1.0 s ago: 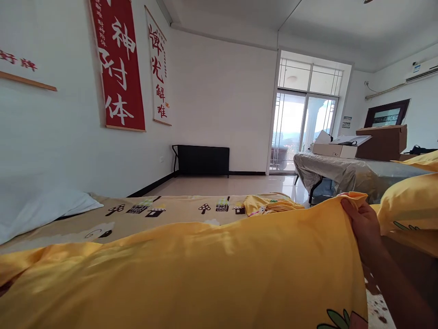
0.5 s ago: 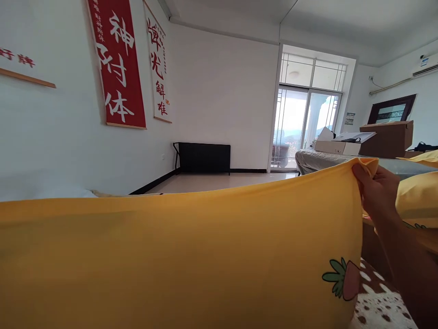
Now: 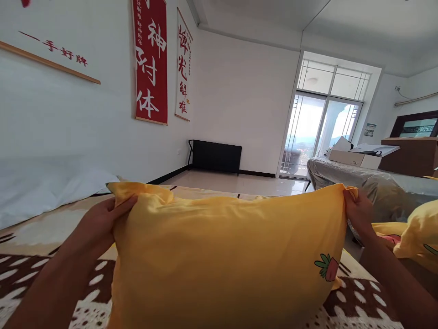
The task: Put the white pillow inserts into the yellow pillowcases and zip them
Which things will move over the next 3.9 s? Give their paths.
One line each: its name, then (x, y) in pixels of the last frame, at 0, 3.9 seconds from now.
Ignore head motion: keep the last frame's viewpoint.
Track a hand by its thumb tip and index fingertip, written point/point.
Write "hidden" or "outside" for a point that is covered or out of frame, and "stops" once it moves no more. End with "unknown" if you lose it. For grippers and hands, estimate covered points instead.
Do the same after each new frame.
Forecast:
yellow pillow with rabbit and carrot print: (229, 260) (221, 267)
left hand: (138, 198)/(134, 200) (109, 220)/(98, 223)
right hand: (346, 191)/(346, 195) (334, 196)/(337, 203)

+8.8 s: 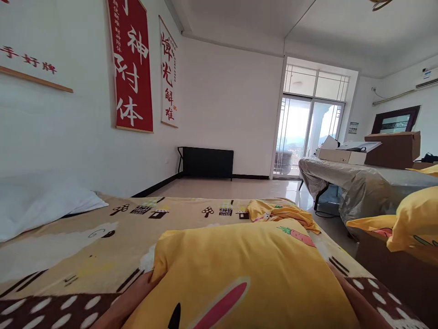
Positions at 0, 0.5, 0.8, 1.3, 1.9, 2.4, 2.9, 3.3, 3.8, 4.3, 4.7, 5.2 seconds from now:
yellow pillow with rabbit and carrot print: (240, 283) (233, 289) (233, 293) (235, 288) stops

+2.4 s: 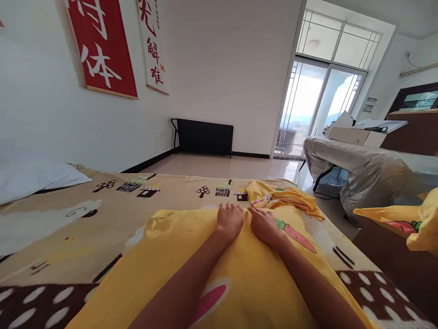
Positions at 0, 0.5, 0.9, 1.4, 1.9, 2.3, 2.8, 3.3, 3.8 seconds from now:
left hand: (234, 213)/(235, 213) (183, 240)/(185, 227) (231, 253)/(241, 231) unknown
right hand: (259, 219)/(254, 215) (299, 244)/(295, 232) (289, 252)/(285, 232) (322, 293)/(319, 267) (259, 217)/(254, 207) (258, 215)/(255, 218) (285, 219)/(284, 218) (281, 217)/(280, 208) (290, 244)/(287, 231)

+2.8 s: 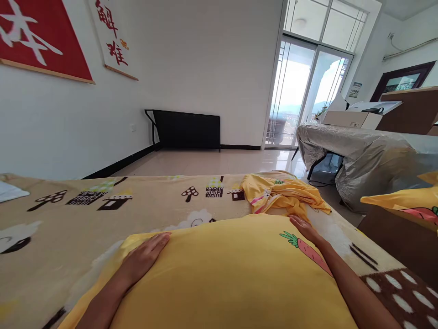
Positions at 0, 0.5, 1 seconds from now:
left hand: (164, 238)/(168, 235) (168, 230)/(170, 221) (172, 255)/(178, 238)
right hand: (291, 218)/(288, 217) (295, 223)/(289, 210) (309, 257)/(299, 237)

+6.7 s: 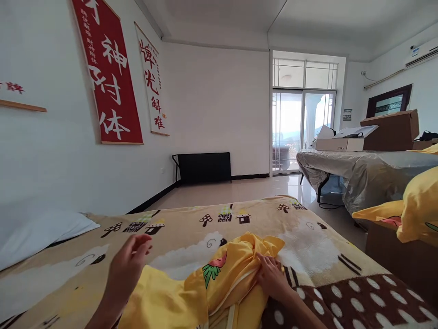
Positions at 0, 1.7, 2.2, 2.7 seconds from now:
empty yellow pillowcase: (209, 288) (232, 295) (231, 294) (254, 288)
left hand: (157, 245)/(158, 246) (227, 291)/(236, 270) (223, 309)/(235, 280) (209, 300)/(217, 294)

